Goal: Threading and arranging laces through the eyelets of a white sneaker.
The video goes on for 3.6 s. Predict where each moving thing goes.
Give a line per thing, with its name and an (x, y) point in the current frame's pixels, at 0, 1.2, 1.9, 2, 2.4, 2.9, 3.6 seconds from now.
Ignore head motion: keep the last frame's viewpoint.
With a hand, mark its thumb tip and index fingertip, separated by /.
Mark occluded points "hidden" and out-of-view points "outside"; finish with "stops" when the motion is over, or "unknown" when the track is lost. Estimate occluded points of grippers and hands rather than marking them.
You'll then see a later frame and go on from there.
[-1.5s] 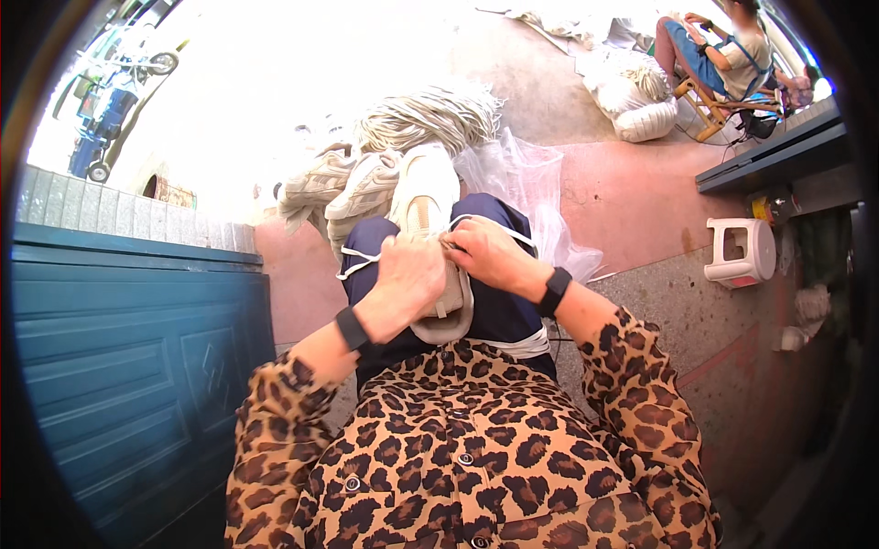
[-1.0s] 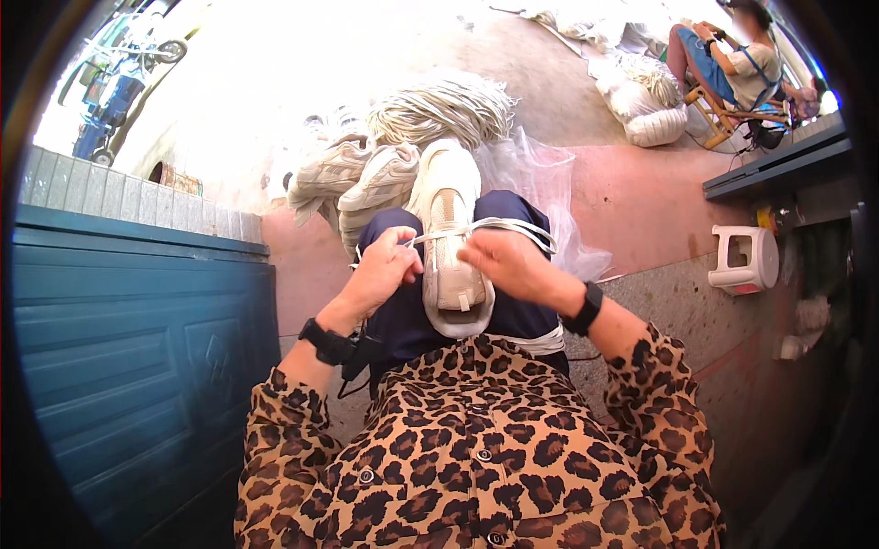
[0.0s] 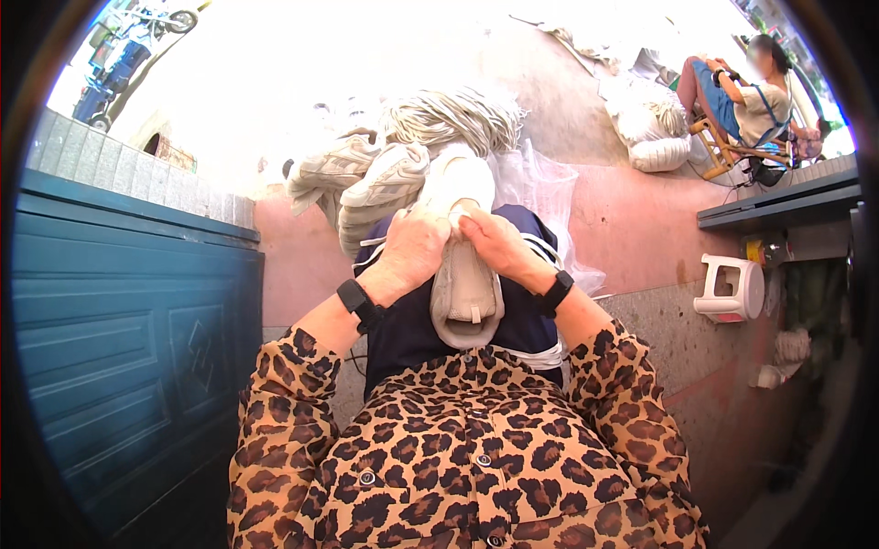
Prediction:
white sneaker: (461, 247) (458, 238) (471, 239) (477, 234) (471, 241) (472, 249) (462, 250)
white shoelace: (455, 226) (458, 243) (474, 244) (473, 243) (469, 235) (461, 246) (517, 243)
left hand: (449, 234)/(442, 232) (436, 256)/(445, 246) (537, 327)/(555, 326) (518, 282)/(526, 281) (467, 248)/(472, 261) (428, 231)/(432, 221) (437, 215)/(440, 208)
right hand: (460, 227)/(471, 223) (456, 258)/(458, 257) (527, 225)/(511, 241) (518, 239)/(508, 243) (478, 236)/(455, 233) (481, 233)/(463, 237) (786, 152)/(746, 135)

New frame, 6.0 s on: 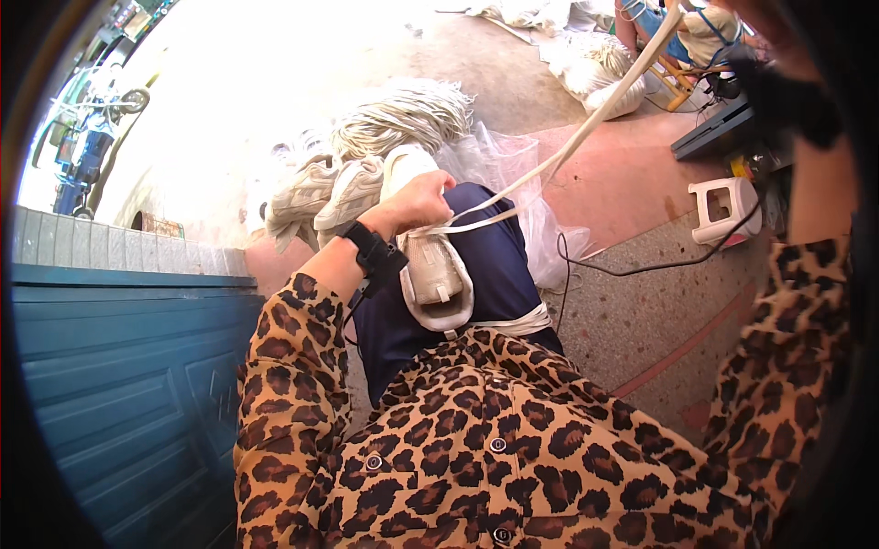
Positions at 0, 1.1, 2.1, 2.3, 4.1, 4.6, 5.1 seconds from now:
white shoelace: (515, 195) (452, 223) (482, 187) (469, 181) (470, 172) (494, 157) (387, 30)
left hand: (439, 211)/(447, 189) (400, 234)/(401, 238) (420, 219)/(402, 219) (414, 221)/(397, 222) (398, 234)/(400, 219) (424, 206)/(420, 198) (275, 185)/(281, 198)

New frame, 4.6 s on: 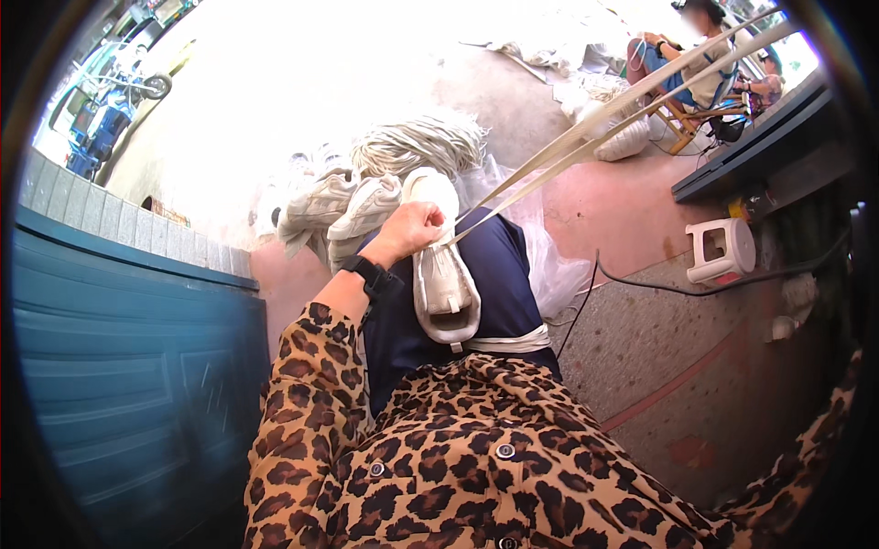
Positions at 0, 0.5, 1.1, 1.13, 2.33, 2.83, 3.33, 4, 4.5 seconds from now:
white shoelace: (508, 192) (455, 69) (384, 267) (378, 267) (432, 251) (431, 252) (434, 259) (436, 252) (472, 241)
left hand: (440, 232)/(437, 225) (309, 191)/(313, 204) (86, 334)/(90, 345) (84, 301)/(88, 312) (400, 269)/(402, 271) (409, 263)/(406, 264) (424, 283)/(413, 272) (430, 254)/(425, 250) (444, 239)/(435, 238)

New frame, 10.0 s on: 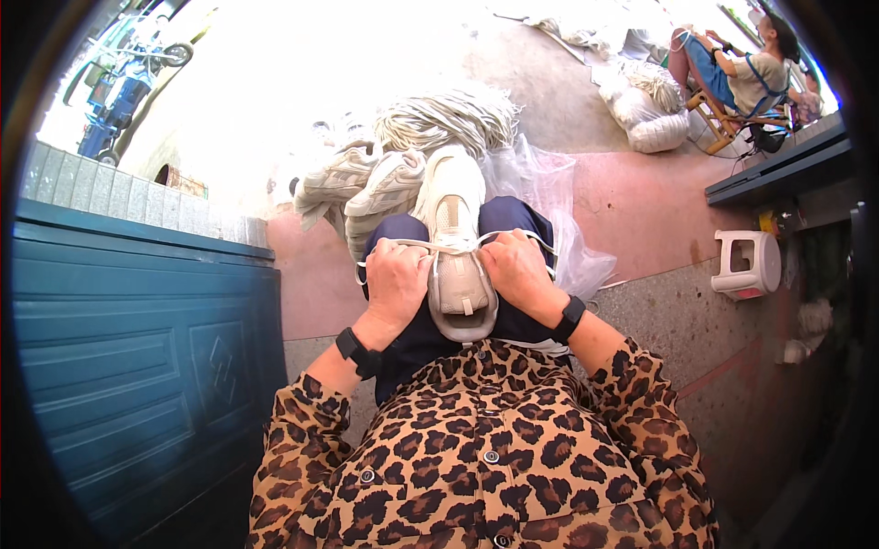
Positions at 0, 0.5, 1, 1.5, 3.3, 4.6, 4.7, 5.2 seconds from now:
white shoelace: (456, 246) (467, 250) (467, 242) (513, 243) (491, 245) (455, 251) stops
left hand: (431, 262)/(425, 258) (455, 253)/(451, 242) (466, 227)/(462, 225) (412, 230)/(416, 223) (313, 199)/(309, 215) (413, 271)/(414, 271) (416, 264)/(416, 264) (420, 259)/(417, 261)

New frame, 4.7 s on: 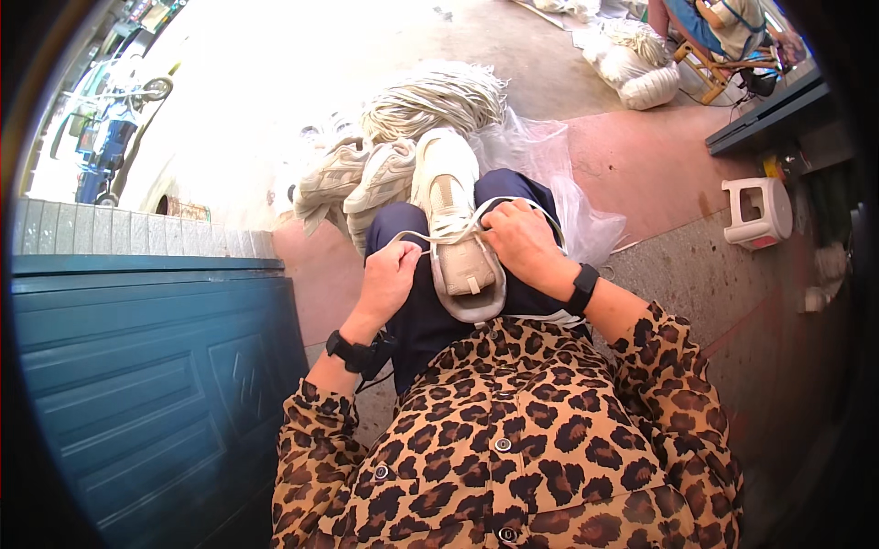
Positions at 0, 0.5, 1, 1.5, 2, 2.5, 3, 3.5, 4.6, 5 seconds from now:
white sneaker: (455, 225) (454, 224) (454, 225) (457, 226) (457, 223) (454, 228) (445, 209) (452, 225) stops
white shoelace: (455, 231) (453, 231) (455, 233) (466, 232) (465, 219) (520, 226) (428, 224) (448, 240) (437, 244) (426, 243)
left hand: (417, 250)/(417, 251) (419, 244)/(417, 247) (437, 252)/(423, 243) (451, 245)/(446, 237) (453, 221)/(447, 218) (417, 226)/(420, 215) (409, 225)/(405, 202) (405, 232)/(400, 216) (227, 235)/(236, 249) (219, 271)/(222, 262)

